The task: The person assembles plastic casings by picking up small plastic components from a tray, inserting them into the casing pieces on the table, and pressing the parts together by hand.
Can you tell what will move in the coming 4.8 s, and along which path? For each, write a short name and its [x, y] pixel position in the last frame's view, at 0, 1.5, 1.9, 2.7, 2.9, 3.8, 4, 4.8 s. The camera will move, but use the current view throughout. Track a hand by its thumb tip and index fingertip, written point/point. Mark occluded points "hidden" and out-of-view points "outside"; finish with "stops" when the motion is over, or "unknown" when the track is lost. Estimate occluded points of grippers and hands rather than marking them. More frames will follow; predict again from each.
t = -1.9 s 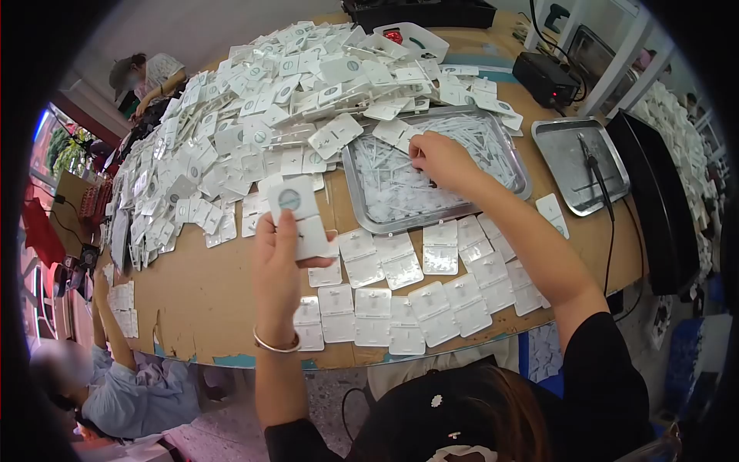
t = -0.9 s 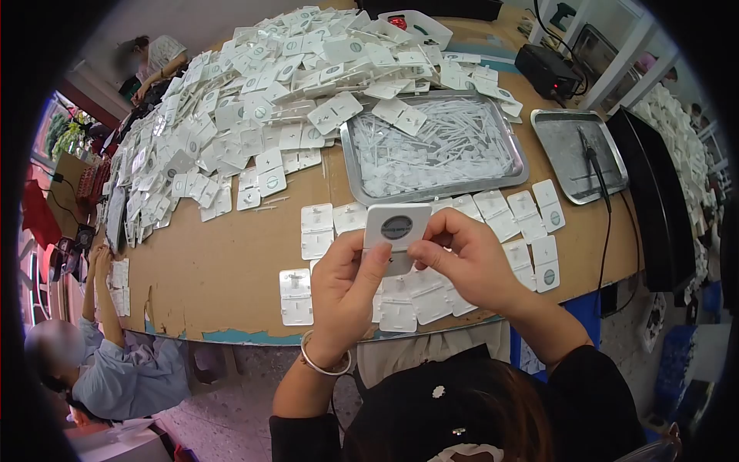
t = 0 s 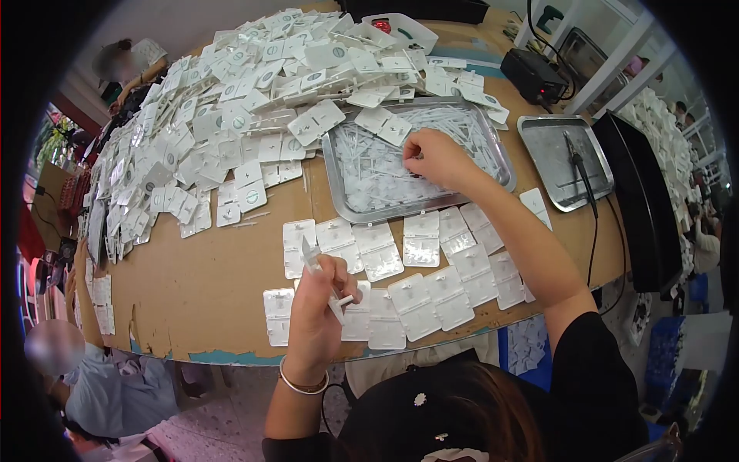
white plastic casing: [324, 281] [404, 272] [411, 278] [266, 261] stops
white plastic casing: [249, 186] [249, 186] [249, 186] [249, 186] [247, 181] [390, 246] [397, 256] [335, 262]
left hand: [302, 263]/[336, 279] [405, 291]/[399, 260] [415, 302]/[401, 270] [258, 251]/[234, 238] [263, 189]/[231, 184] [395, 268]/[390, 240] [389, 269]/[394, 253] [327, 264]/[327, 245]
right hand: [409, 164]/[412, 158] [422, 271]/[426, 261] [423, 277]/[444, 244] [394, 265]/[394, 231] [401, 204]/[403, 182] [417, 259]/[410, 248] [417, 269]/[418, 265] [421, 170]/[425, 165]

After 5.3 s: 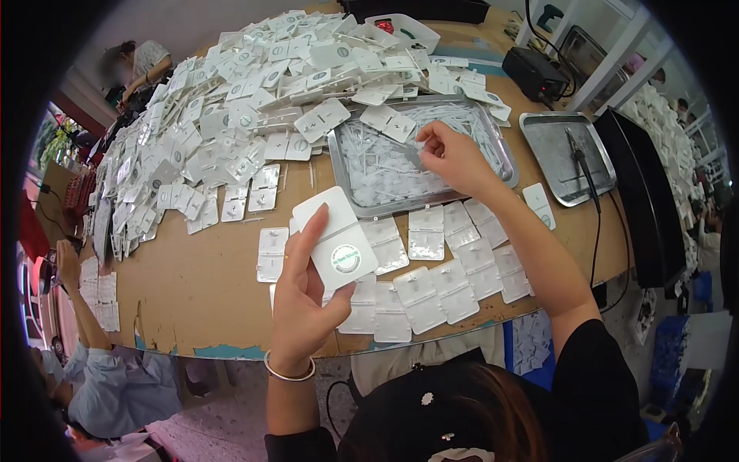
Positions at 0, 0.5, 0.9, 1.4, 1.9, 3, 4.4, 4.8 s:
white plastic casing: [335, 238] [356, 245] [370, 240] [394, 260] [399, 258] [408, 273] [566, 254] [566, 252]
white plastic casing: [263, 188] [263, 188] [263, 188] [263, 188] [263, 188] [263, 188] [266, 177] [247, 178]
left hand: [350, 283]/[331, 217] [342, 245]/[357, 237] [356, 234]/[379, 228] [404, 275]/[397, 260] [407, 272]/[399, 254] [411, 284]/[406, 262] [277, 188]/[255, 188] [249, 181]/[246, 168]
right hand: [423, 158]/[421, 152] [439, 221]/[428, 221] [420, 310]/[403, 302] [433, 257]/[446, 224] [423, 257]/[441, 226] [427, 258]/[456, 204] [566, 244]/[582, 230] [434, 144]/[430, 132]

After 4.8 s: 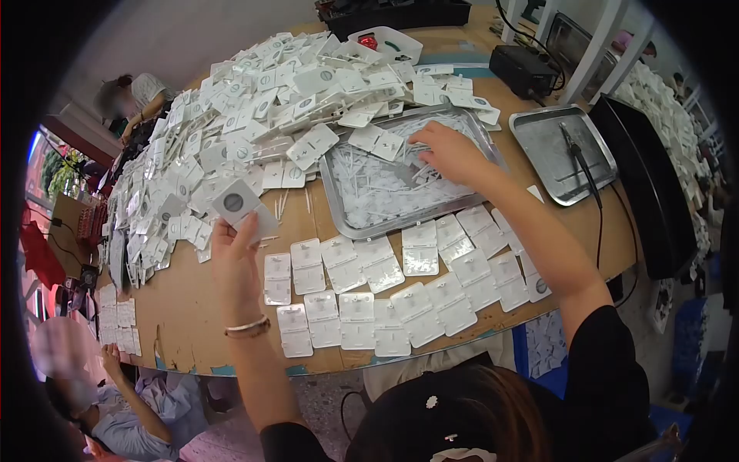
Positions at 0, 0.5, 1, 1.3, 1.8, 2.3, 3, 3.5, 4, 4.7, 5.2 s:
white plastic casing: [245, 211] [347, 258] [375, 276] [381, 273] [380, 277] [396, 281] [399, 287] [351, 285] [340, 280] [392, 288] [391, 295]
thin white plastic pin: hidden [401, 164] [395, 269] [400, 291] [396, 289] [393, 288] hidden hidden hidden hidden hidden
left hand: [245, 216]/[242, 203] [353, 263]/[334, 238] [377, 270]/[359, 237] [382, 280]/[368, 262] [388, 291]/[383, 267] [391, 301]/[385, 277] [386, 294]/[387, 283] [335, 277]/[347, 279] [332, 273]/[354, 293] [405, 296]/[417, 283] [405, 309]/[405, 296]
right hand: [422, 159]/[416, 147] [417, 163]/[415, 156] [417, 261]/[409, 250] [429, 286]/[422, 278] [416, 289]/[397, 284] [424, 293]/[414, 284] [414, 300]/[417, 290] [438, 169]/[439, 165] [404, 168]/[405, 163] [425, 291]/[423, 276] [391, 293]/[405, 265]

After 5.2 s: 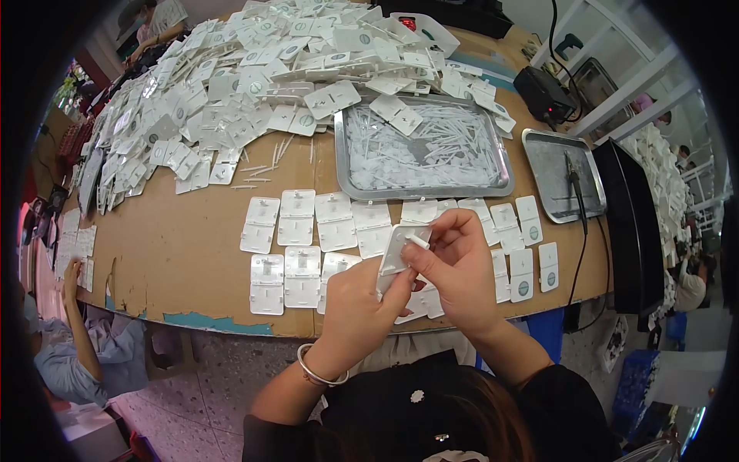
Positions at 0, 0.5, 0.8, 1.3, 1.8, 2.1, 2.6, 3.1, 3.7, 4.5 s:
white plastic casing: [401, 256] [216, 259] [228, 251] stops
white plastic casing: [224, 167] [224, 167] [224, 167] [214, 138] [327, 199] [358, 212] [394, 228] [392, 231] [386, 242] [337, 246]
thin white plastic pin: hidden hidden hidden hidden hidden [419, 152] [393, 235] [395, 241] hidden hidden
left hand: [412, 274]/[410, 262] [215, 252]/[206, 248] [227, 242]/[209, 245] [212, 144]/[195, 132] [313, 197]/[302, 171] [351, 225]/[344, 194] [387, 243]/[387, 216] [393, 251]/[389, 222] [394, 250]/[386, 234] [343, 247]/[337, 231]
right hand: [406, 252]/[422, 228] [390, 262]/[384, 234] [391, 251]/[387, 224] [430, 152]/[431, 145] [409, 135]/[413, 134] [440, 165]/[431, 157] [422, 247]/[419, 234] [422, 252]/[419, 241] [408, 252]/[411, 247] [431, 148]/[434, 144]

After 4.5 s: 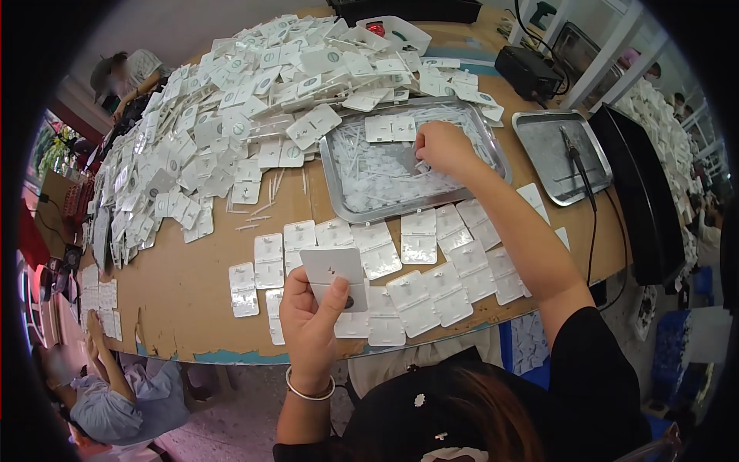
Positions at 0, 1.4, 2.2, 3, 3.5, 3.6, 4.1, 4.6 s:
white plastic casing: [335, 280] [356, 282] [386, 283] [407, 340] [422, 365] [407, 338] [381, 300] [374, 290]
left hand: [338, 282]/[331, 266] [350, 290]/[388, 252] [391, 304]/[395, 297] [386, 333]/[400, 302] [391, 351]/[407, 323] [389, 342]/[397, 302] [393, 319]/[388, 295] [387, 307]/[382, 291]
right hand: [420, 156]/[422, 150] [412, 251]/[401, 236] [392, 279]/[408, 239] [410, 317]/[442, 291] [415, 339]/[453, 328] [413, 326]/[435, 320] [389, 301]/[397, 283] [375, 296]/[387, 276]

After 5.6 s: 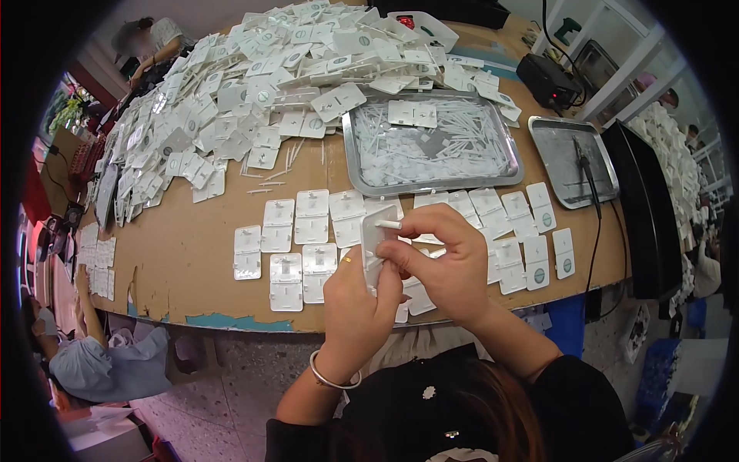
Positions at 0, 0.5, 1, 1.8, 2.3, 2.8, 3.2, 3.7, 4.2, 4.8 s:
white plastic casing: [380, 246] [379, 252] [385, 257] [383, 261] [386, 260] [379, 259] [375, 245] [392, 249] [390, 278] [257, 297]
left hand: [392, 264]/[391, 253] [394, 265]/[398, 258] [396, 276]/[393, 266] [389, 279]/[388, 274] [389, 280]/[390, 278] [388, 279]/[389, 278] [384, 259]/[393, 255] [401, 270]/[401, 258] [401, 295]/[406, 284] [268, 299]/[253, 279]
right hand: [387, 250]/[398, 234] [404, 246]/[412, 228] [405, 254]/[403, 234] [401, 261]/[399, 246] [406, 266]/[404, 254] [404, 260]/[396, 253] [414, 259]/[414, 241] [397, 242]/[415, 219] [395, 270]/[398, 234] [375, 304]/[375, 251]

